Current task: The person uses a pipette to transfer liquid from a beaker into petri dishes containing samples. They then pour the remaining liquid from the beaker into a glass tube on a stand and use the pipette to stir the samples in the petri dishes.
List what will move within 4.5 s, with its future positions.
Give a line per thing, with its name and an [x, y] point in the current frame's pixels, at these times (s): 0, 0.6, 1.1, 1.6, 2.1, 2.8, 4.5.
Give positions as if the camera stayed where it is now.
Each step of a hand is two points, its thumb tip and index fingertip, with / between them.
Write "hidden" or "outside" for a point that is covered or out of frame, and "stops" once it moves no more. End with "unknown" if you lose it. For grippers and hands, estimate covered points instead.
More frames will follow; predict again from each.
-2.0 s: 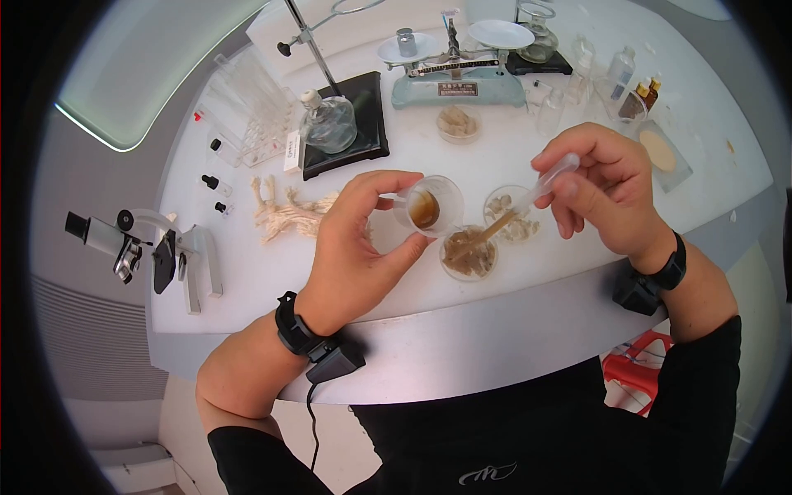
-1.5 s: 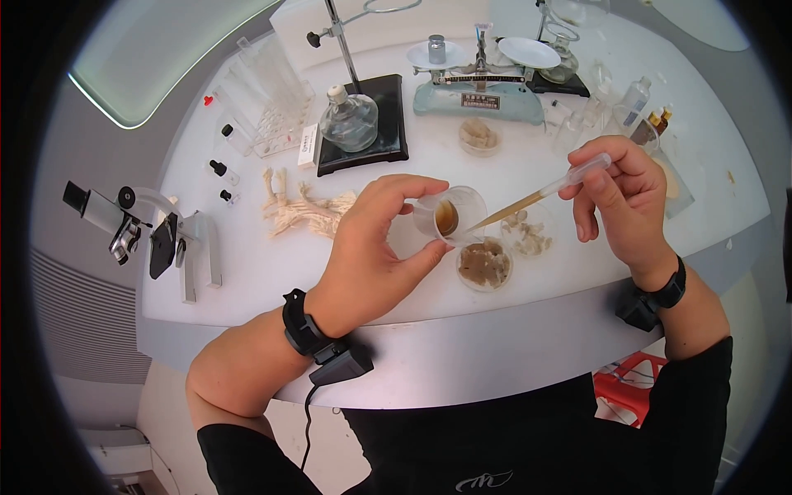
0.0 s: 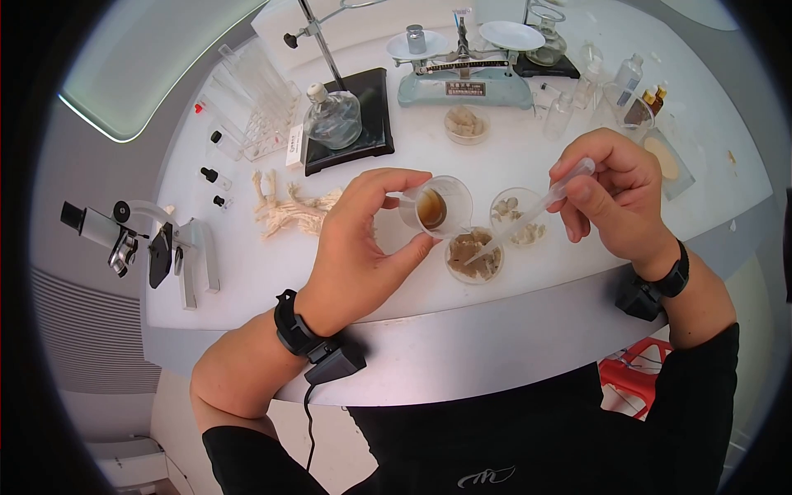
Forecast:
right hand: [571, 183]/[558, 176] [563, 190]/[552, 191] [561, 193]/[549, 197] [559, 192]/[549, 192] [556, 194]/[547, 188] [554, 200]/[548, 189] [542, 198]/[528, 151]

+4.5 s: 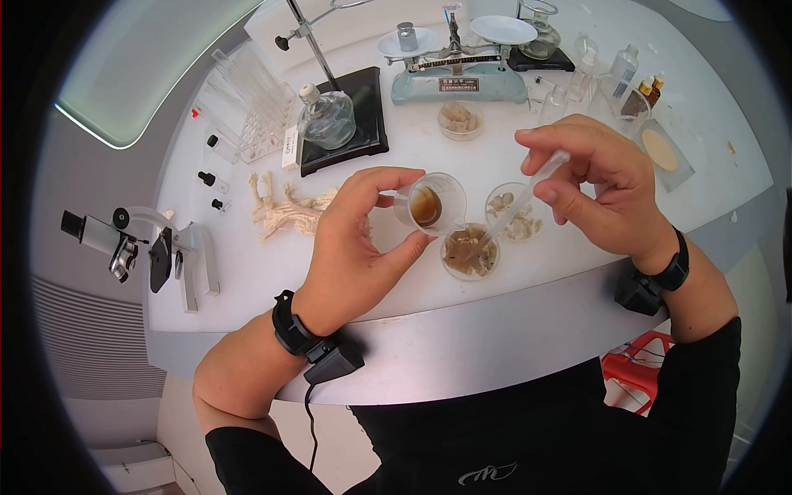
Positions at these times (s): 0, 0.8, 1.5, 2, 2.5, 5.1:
right hand: [535, 192]/[519, 144] [539, 193]/[519, 141] [541, 198]/[517, 128] [539, 200]/[521, 124] [544, 203]/[522, 128] [538, 205]/[534, 184]

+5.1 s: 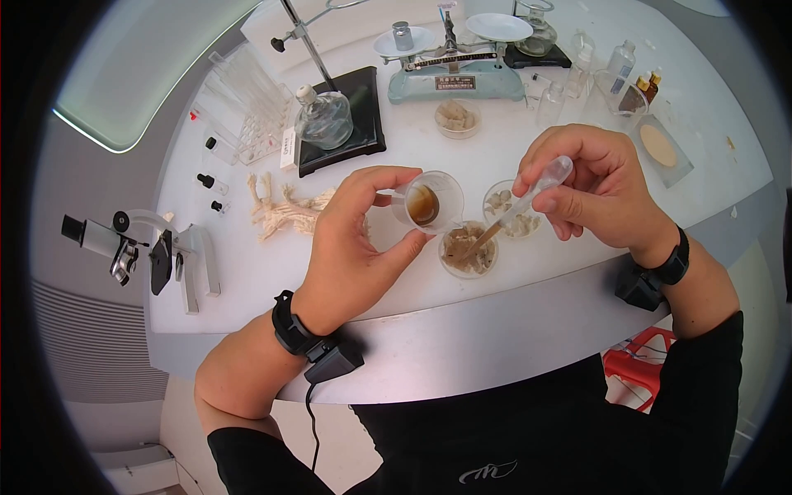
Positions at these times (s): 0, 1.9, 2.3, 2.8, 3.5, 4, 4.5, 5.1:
clear plastic pipette: [517, 208] [513, 204] [512, 205] [513, 203] [513, 202] [525, 167] [516, 169] [507, 170]
right hand: [535, 202]/[531, 181] [541, 190]/[512, 141] [543, 185]/[515, 133] [543, 185]/[531, 152] [547, 177]/[531, 149] [578, 131]/[555, 105] [567, 152]/[552, 121] [555, 158]/[551, 136]

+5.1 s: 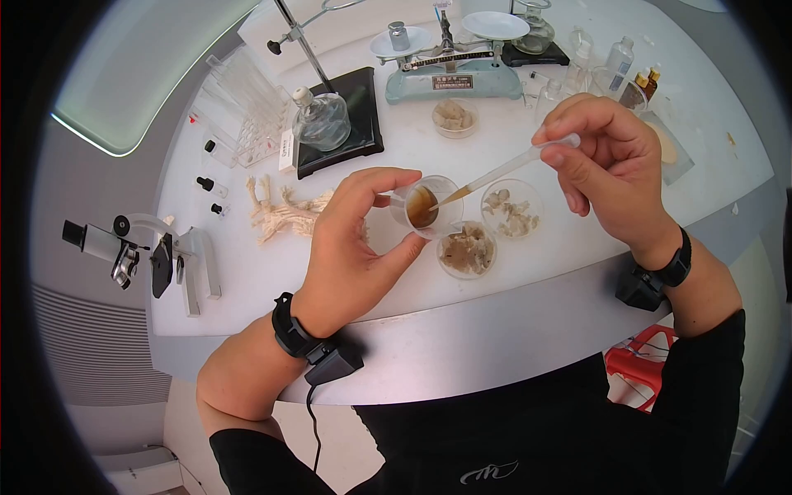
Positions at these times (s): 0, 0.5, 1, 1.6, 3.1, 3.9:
clear plastic pipette: [504, 170] [508, 175] [512, 149] [526, 174] [514, 202] [515, 202]
right hand: [552, 157]/[548, 135] [557, 155]/[561, 138] [559, 141]/[551, 116] [579, 132]/[560, 107] [544, 189]/[539, 152] [547, 183]/[550, 169]

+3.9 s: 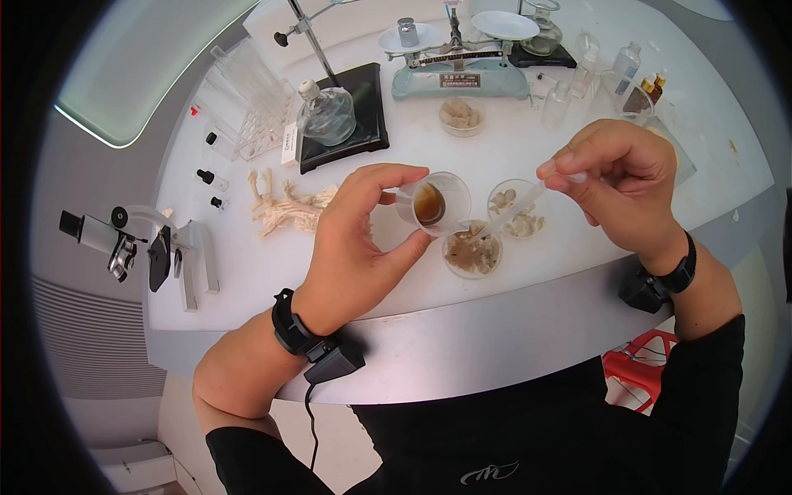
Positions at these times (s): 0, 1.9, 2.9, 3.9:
right hand: [556, 184]/[561, 170] [549, 181]/[534, 140] [559, 175]/[523, 119] [557, 180]/[524, 125]

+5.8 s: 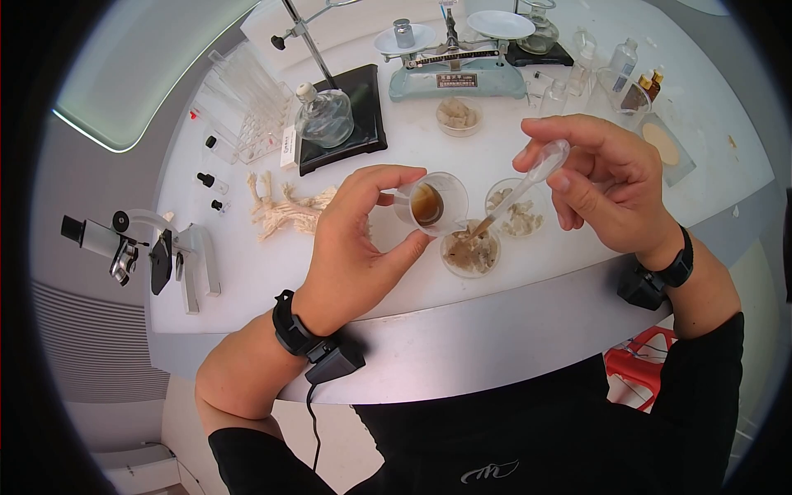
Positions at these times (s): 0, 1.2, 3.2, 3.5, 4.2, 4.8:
clear plastic pipette: hidden [520, 193] [520, 191] [519, 190] [530, 159] [517, 171]

